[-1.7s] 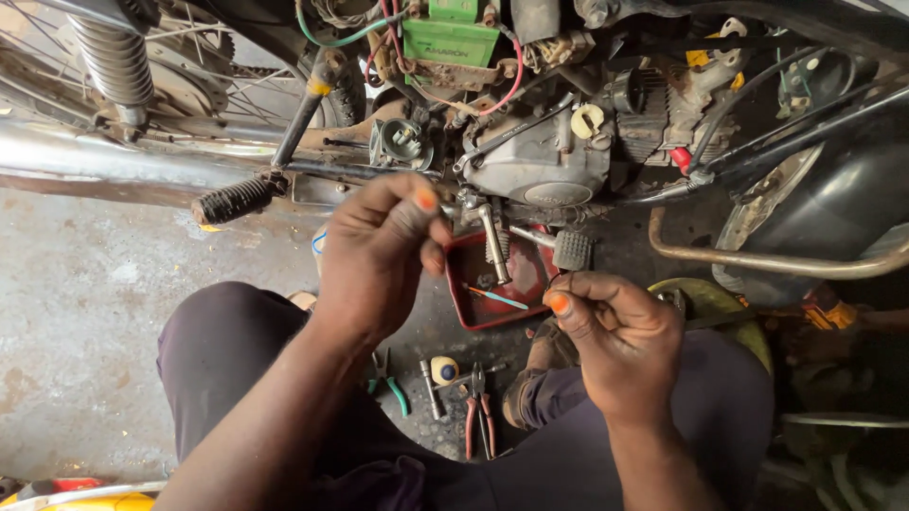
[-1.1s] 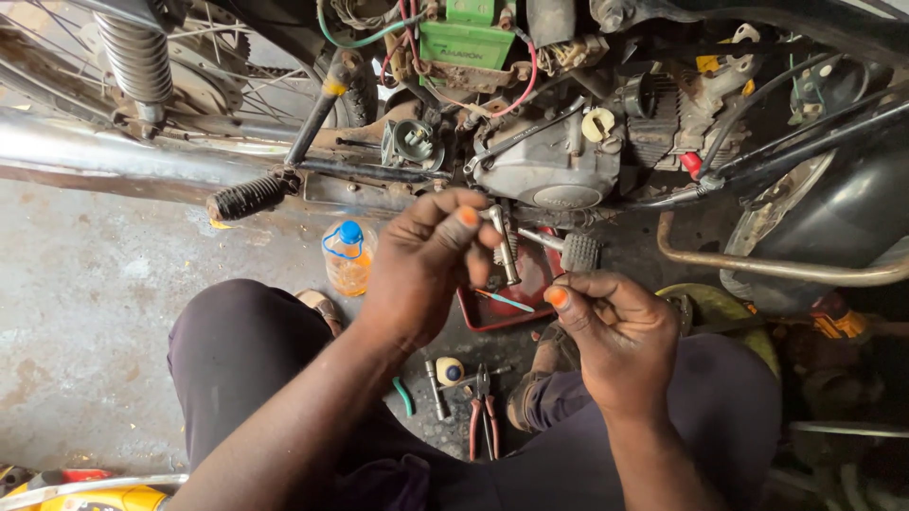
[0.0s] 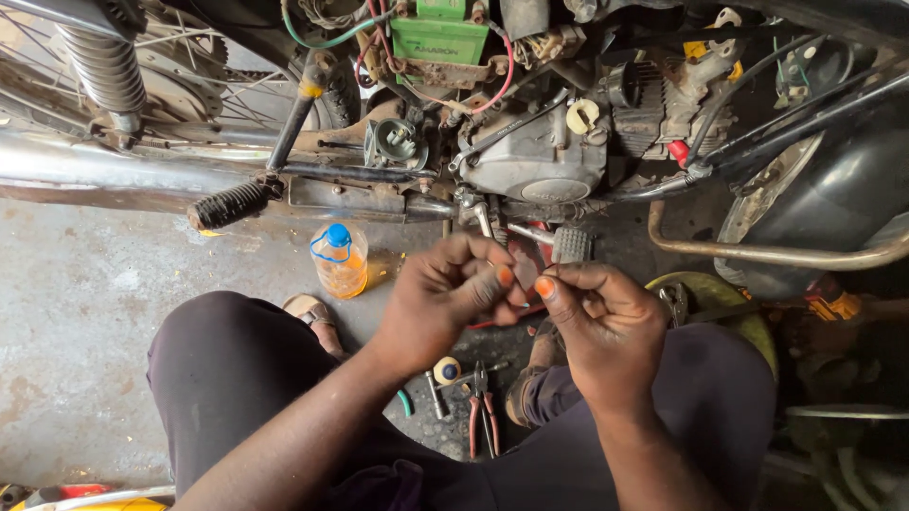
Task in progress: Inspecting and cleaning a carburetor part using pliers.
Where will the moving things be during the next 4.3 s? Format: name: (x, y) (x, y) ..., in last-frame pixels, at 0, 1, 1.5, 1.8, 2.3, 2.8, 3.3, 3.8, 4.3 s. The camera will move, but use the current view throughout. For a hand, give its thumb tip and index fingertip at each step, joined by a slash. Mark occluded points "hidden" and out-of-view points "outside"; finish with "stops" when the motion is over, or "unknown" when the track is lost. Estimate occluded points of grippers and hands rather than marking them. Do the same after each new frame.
small brass carburetor jet: (511, 270) (475, 239) (490, 254) (493, 258) (496, 261) (500, 263) stops
thin dark cleaning wire: (545, 271) (535, 282) (533, 275) (530, 275) (525, 274) stops
left hand: (498, 268)/(504, 266) (462, 241)/(471, 218) (474, 246)/(488, 235) (474, 248)/(488, 237) (481, 254)/(493, 238) (485, 258)/(498, 237) stops
right hand: (547, 287)/(552, 276) (548, 292)/(548, 280) (533, 289)/(539, 281) (531, 288)/(535, 280) (525, 288)/(528, 284) (520, 286)/(527, 280) stops

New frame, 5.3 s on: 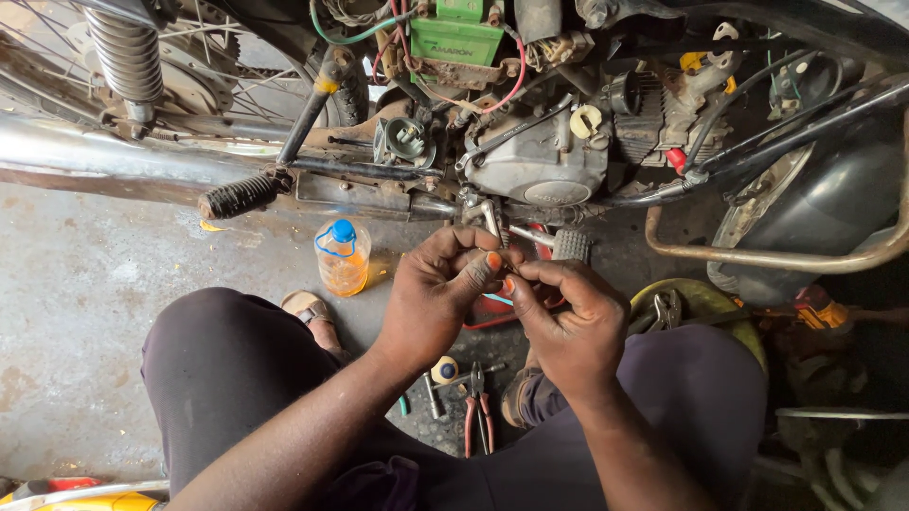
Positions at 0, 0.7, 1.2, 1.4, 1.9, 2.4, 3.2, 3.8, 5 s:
thin dark cleaning wire: (516, 274) (518, 273) (519, 273) (516, 275) (515, 274) (513, 277) (513, 271) (512, 297) (505, 297)
left hand: (492, 260)/(497, 246) (497, 265)/(507, 252) (497, 262)/(496, 233) (497, 264)/(495, 235) (495, 266)/(494, 236) (495, 266)/(497, 255) (495, 265)/(501, 258) (491, 262)/(501, 264) (496, 267)/(512, 262)

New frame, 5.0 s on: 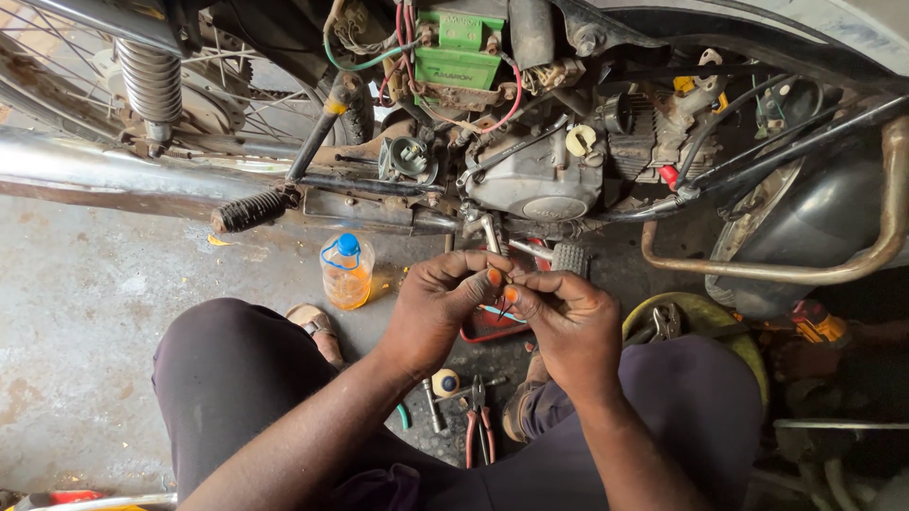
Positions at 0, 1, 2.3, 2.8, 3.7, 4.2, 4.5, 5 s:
thin dark cleaning wire: (504, 304) (502, 309) (498, 305) (496, 303) (521, 292) (521, 289) (521, 289) (514, 294)
left hand: (495, 274)/(510, 269) (496, 274)/(487, 246) (493, 274)/(492, 245) (482, 263)/(483, 239) (510, 290)/(513, 285) (504, 286)/(510, 281) stops
right hand: (515, 293)/(515, 284) (514, 298)/(518, 282) (514, 296)/(518, 285) (514, 298)/(519, 287) (521, 305)/(528, 292) (526, 303)/(534, 289) (536, 300)/(537, 285) (524, 307)/(521, 293)

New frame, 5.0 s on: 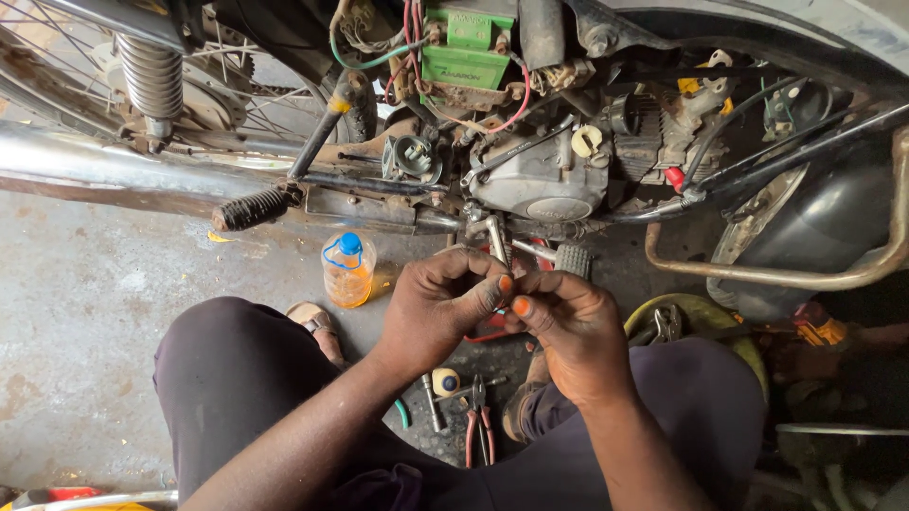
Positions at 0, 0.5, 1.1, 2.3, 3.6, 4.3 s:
small brass carburetor jet: (510, 282) (507, 283) (512, 294) (463, 239) (490, 271) (497, 280)
thin dark cleaning wire: (516, 292) (512, 294) (536, 288) (537, 299) stops
left hand: (503, 284)/(506, 284) (496, 280)/(502, 282) (502, 297)/(504, 284) (457, 250)/(462, 247) (479, 274)/(484, 266) (487, 280)/(490, 274)
right hand: (525, 305)/(522, 292) (529, 304)/(530, 297) (541, 301)/(537, 292) (549, 300)/(551, 298) (552, 312)/(554, 299) (551, 311)/(550, 297)

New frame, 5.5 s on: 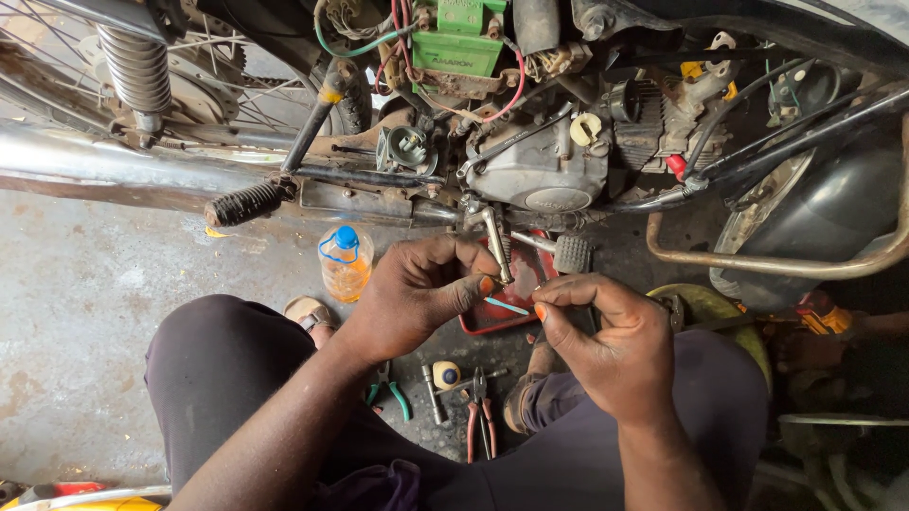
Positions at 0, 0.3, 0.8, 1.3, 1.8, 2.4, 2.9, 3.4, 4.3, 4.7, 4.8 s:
small brass carburetor jet: (496, 281) (494, 280) (493, 282) (471, 257) (513, 298) (508, 291) (507, 289) (479, 266) (495, 277) stops
thin dark cleaning wire: (534, 297) (533, 297) (530, 297) (532, 302) (523, 302) (513, 300) (511, 295) (528, 288) stops
left hand: (485, 283)/(492, 278) (485, 279)/(494, 279) (484, 276)/(491, 280) (461, 255)/(473, 255) (500, 301)/(501, 292) (500, 296)/(496, 295) (497, 292)/(492, 291) (471, 271)/(485, 272) (476, 272)/(490, 270) stops
right hand: (541, 308)/(547, 298) (542, 310)/(548, 300) (542, 311)/(541, 297) (542, 301)/(536, 291) (537, 300)/(536, 294) (516, 312)/(513, 299) (512, 307)/(511, 297) (535, 295)/(533, 283) (532, 303)/(536, 294) stops

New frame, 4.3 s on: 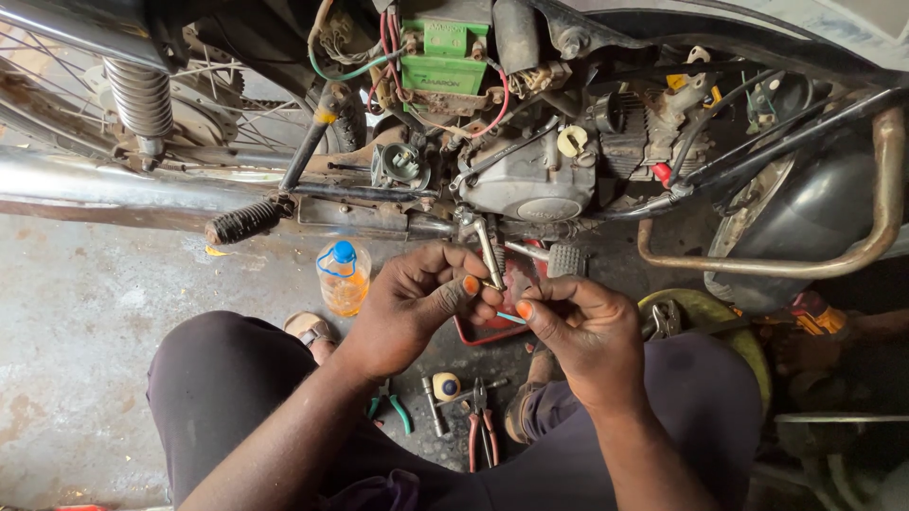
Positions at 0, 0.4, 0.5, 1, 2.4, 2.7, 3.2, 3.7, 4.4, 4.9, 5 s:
small brass carburetor jet: (487, 285) (490, 288) (490, 289) (493, 290) (501, 298) (498, 298) (498, 305) (493, 302) (491, 306) stops
left hand: (469, 281)/(483, 278) (473, 284)/(486, 280) (473, 285)/(485, 281) (474, 285)/(487, 283) (486, 298)/(498, 292) (486, 300)/(498, 293) (488, 306)/(492, 250) (482, 309)/(491, 244) (482, 311)/(491, 247) stops
right hand: (525, 310)/(528, 301) (523, 310)/(527, 303) (523, 311)/(527, 303) (523, 309)/(525, 306) (515, 315)/(520, 299) (515, 317)/(516, 294) (509, 324)/(521, 292) (511, 327)/(524, 307) (506, 329)/(522, 310) (500, 335)/(517, 320) (504, 336)/(520, 318)

